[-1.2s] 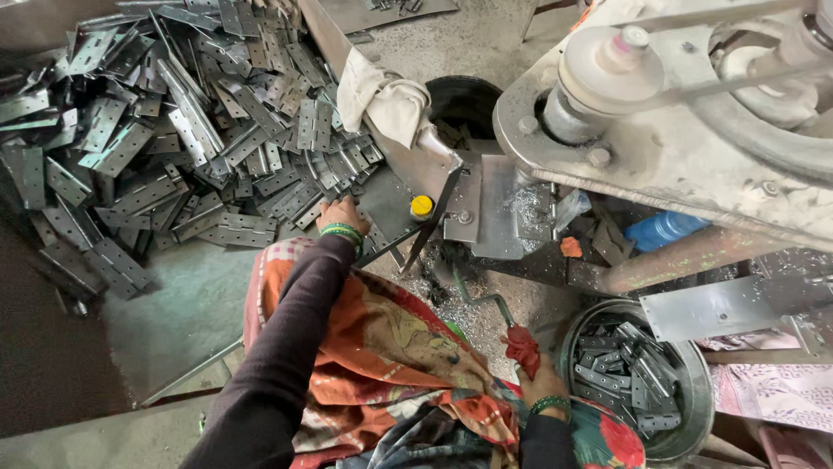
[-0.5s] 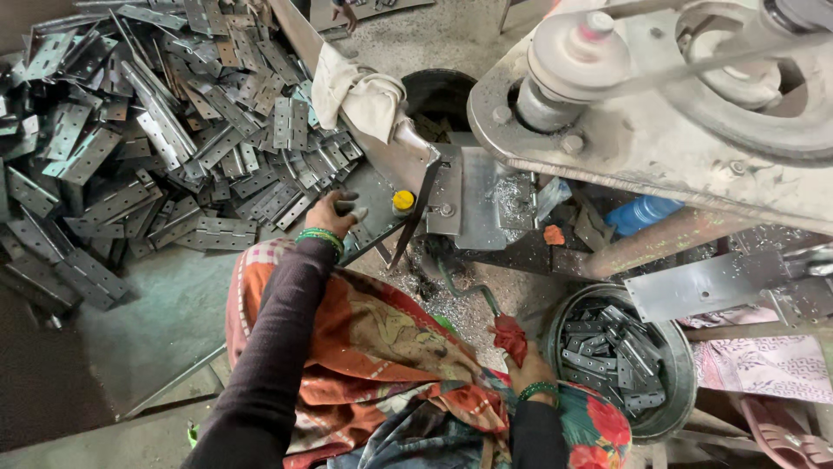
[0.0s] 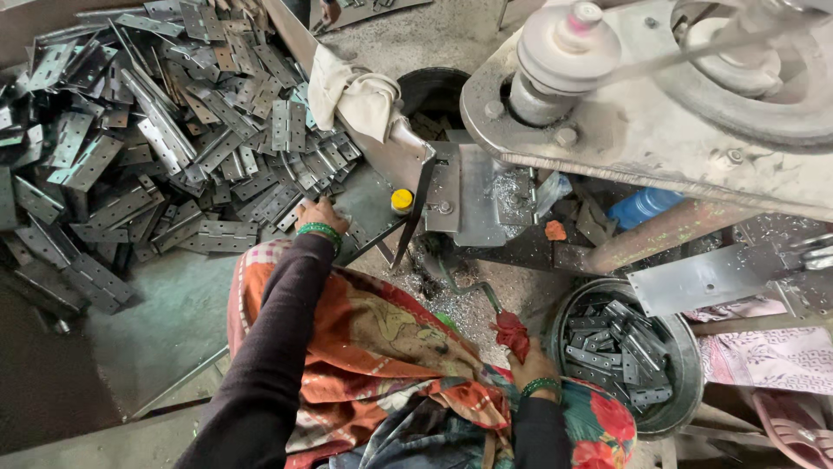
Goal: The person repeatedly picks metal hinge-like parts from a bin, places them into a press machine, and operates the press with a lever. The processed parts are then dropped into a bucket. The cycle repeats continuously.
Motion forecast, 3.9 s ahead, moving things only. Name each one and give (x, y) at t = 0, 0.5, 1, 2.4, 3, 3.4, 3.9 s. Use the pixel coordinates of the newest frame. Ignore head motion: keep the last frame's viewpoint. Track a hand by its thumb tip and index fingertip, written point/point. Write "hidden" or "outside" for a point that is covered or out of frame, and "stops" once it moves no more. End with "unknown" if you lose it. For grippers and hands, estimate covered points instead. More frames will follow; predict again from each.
steel hinge with holes: (325, 203) (353, 228) (455, 222) (454, 200) (455, 189) (461, 182) (454, 189)
left hand: (350, 216)/(330, 200) (343, 223)/(347, 203) (457, 248)/(479, 222) (469, 222)/(475, 203) (470, 208)/(476, 183) (471, 195)/(474, 175) (481, 226)/(473, 185)
right hand: (510, 355)/(528, 341) (508, 353)/(526, 339) (508, 353)/(525, 339) (500, 349)/(525, 322) (503, 353)/(524, 328) (513, 348)/(535, 326) (517, 347)/(536, 329)

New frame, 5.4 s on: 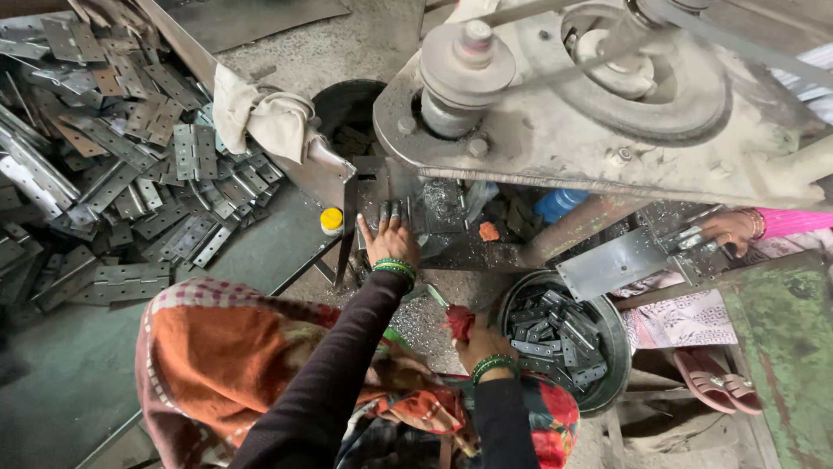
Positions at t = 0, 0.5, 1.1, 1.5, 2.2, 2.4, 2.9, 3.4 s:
metal lever with red cloth-wrapped handle: (454, 314) (456, 318) (456, 321) (449, 326) (447, 330) (452, 322) stops
left hand: (405, 234)/(404, 219) (403, 236)/(402, 218) (401, 233)/(403, 212) (400, 229)/(402, 209) (403, 231)/(404, 207) (393, 242)/(403, 209) (337, 239)/(350, 224) (214, 218)/(198, 214)
right hand: (462, 346)/(480, 325) (461, 346)/(480, 324) (453, 346)/(476, 330) (450, 347)/(466, 330) (443, 346)/(463, 326) (453, 349)/(472, 329) stops

